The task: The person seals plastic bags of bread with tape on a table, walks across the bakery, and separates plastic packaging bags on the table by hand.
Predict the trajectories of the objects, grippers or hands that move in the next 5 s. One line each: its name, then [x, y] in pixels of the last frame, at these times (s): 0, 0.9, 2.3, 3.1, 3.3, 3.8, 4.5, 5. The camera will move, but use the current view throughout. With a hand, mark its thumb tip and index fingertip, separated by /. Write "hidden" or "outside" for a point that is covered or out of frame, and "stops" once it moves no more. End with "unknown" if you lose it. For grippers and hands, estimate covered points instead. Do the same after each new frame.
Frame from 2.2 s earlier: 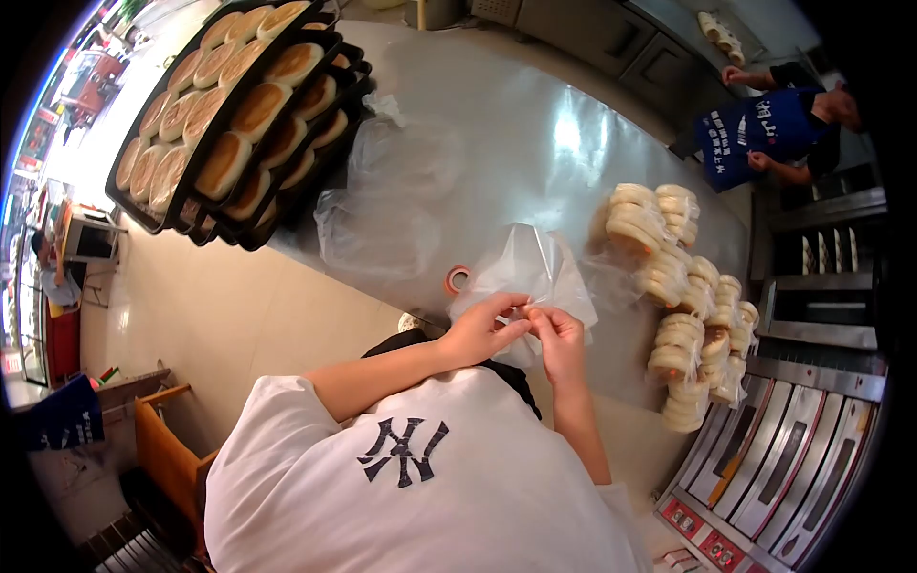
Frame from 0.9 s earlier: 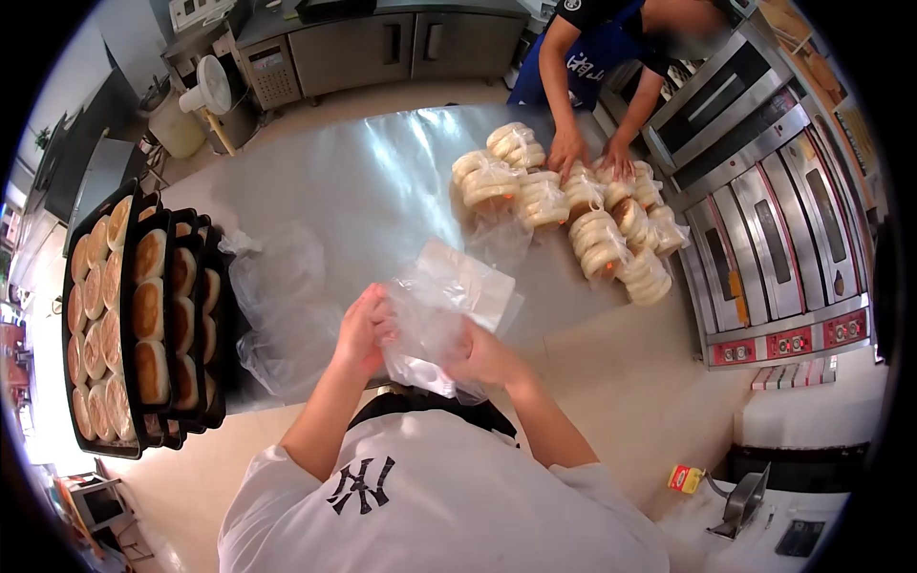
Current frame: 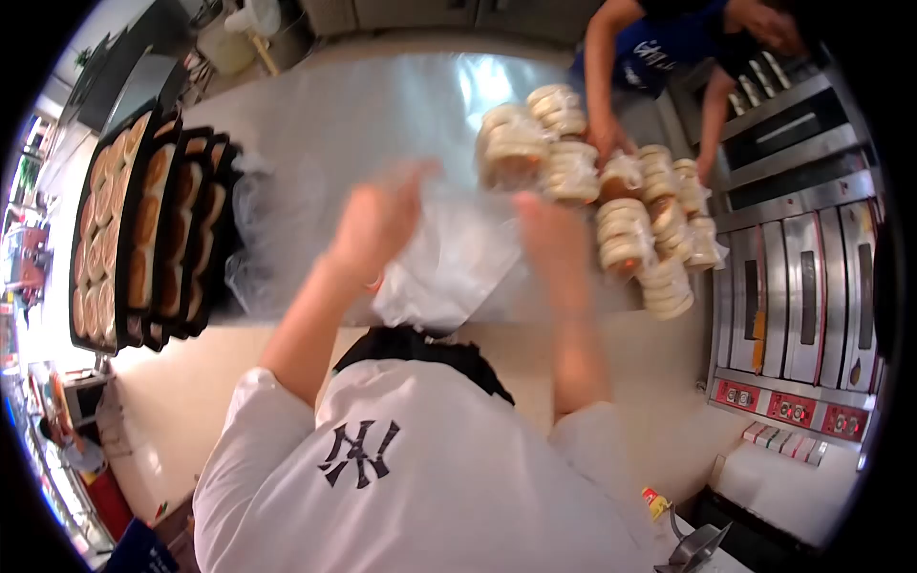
clear plastic bag: [456, 251] [465, 196] [333, 90] [295, 86] stops
clear plastic bag: [272, 212] [272, 212] [272, 212] [272, 212] [272, 212] [297, 188] [293, 130] [290, 134]
left hand: [417, 202]/[428, 178] [374, 201]/[371, 195] [270, 115]/[275, 90] [279, 88]/[277, 81] [279, 151]/[275, 144] [261, 219]/[256, 208] [255, 152]/[256, 143] [268, 172]/[266, 172]
right hand: [525, 214]/[524, 218] [546, 238]/[548, 230] [354, 98]/[360, 79] [298, 79]/[298, 76] [282, 146]/[278, 139] [333, 201]/[334, 176] [310, 146]/[323, 129] [294, 214]/[293, 206]

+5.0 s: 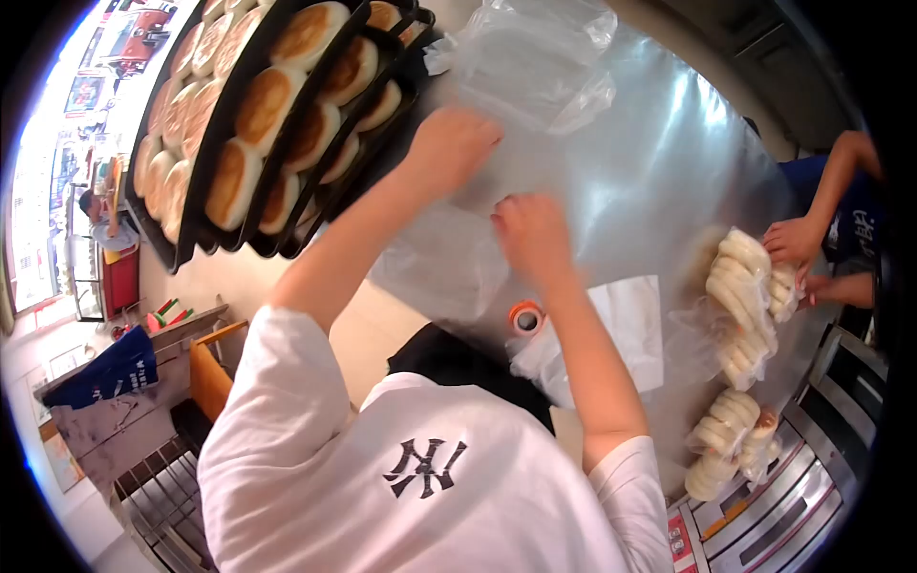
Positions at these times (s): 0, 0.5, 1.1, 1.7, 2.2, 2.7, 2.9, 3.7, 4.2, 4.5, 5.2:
clear plastic bag: [441, 261] [455, 253] [487, 153] [479, 151] stops
orange tape roll: [526, 318] [526, 318] [526, 318] [529, 319] [483, 284] [344, 227] stops
clear plastic bag: hidden hidden hidden hidden hidden hidden hidden [610, 356] [702, 400] [623, 474] [556, 349]
left hand: [493, 144]/[489, 141] [413, 289]/[414, 252] [427, 175]/[452, 134] [524, 354]/[538, 343] [478, 311]/[478, 300] [350, 247]/[336, 232] [364, 272]/[334, 249] [532, 372]/[543, 372] [589, 413]/[617, 388] [585, 494]/[602, 467] [554, 354]/[549, 352]
right hand: [497, 221]/[502, 213] [494, 295]/[511, 260] [519, 190]/[534, 168] [620, 375]/[633, 368] [594, 428]/[600, 427] [586, 436]/[593, 432] [568, 417]/[585, 408] [622, 362]/[627, 362] [714, 419]/[711, 418] [667, 469]/[670, 463] [562, 419]/[548, 393]

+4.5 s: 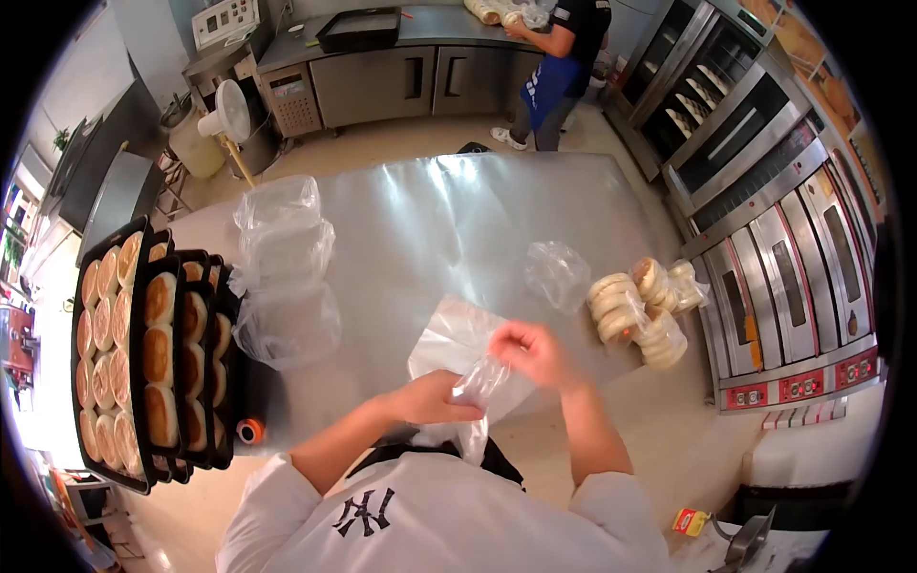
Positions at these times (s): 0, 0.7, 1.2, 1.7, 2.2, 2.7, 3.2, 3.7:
clear plastic bag: [480, 390] [374, 373] [393, 360] [387, 388] [397, 391] [403, 398] [414, 409] [401, 419]
left hand: [476, 425]/[476, 405] [377, 377]/[380, 381] [364, 367]/[368, 377] [368, 380]/[367, 378] [401, 423]/[394, 409] [403, 437]/[398, 414] [410, 429]/[409, 423] [314, 390]/[308, 403]
right hand: [496, 355]/[495, 351] [415, 403]/[403, 403] [455, 367]/[435, 363] [426, 388]/[423, 391] [395, 408]/[390, 405] [407, 414]/[407, 413] [404, 411]/[401, 414] [486, 399]/[498, 399]

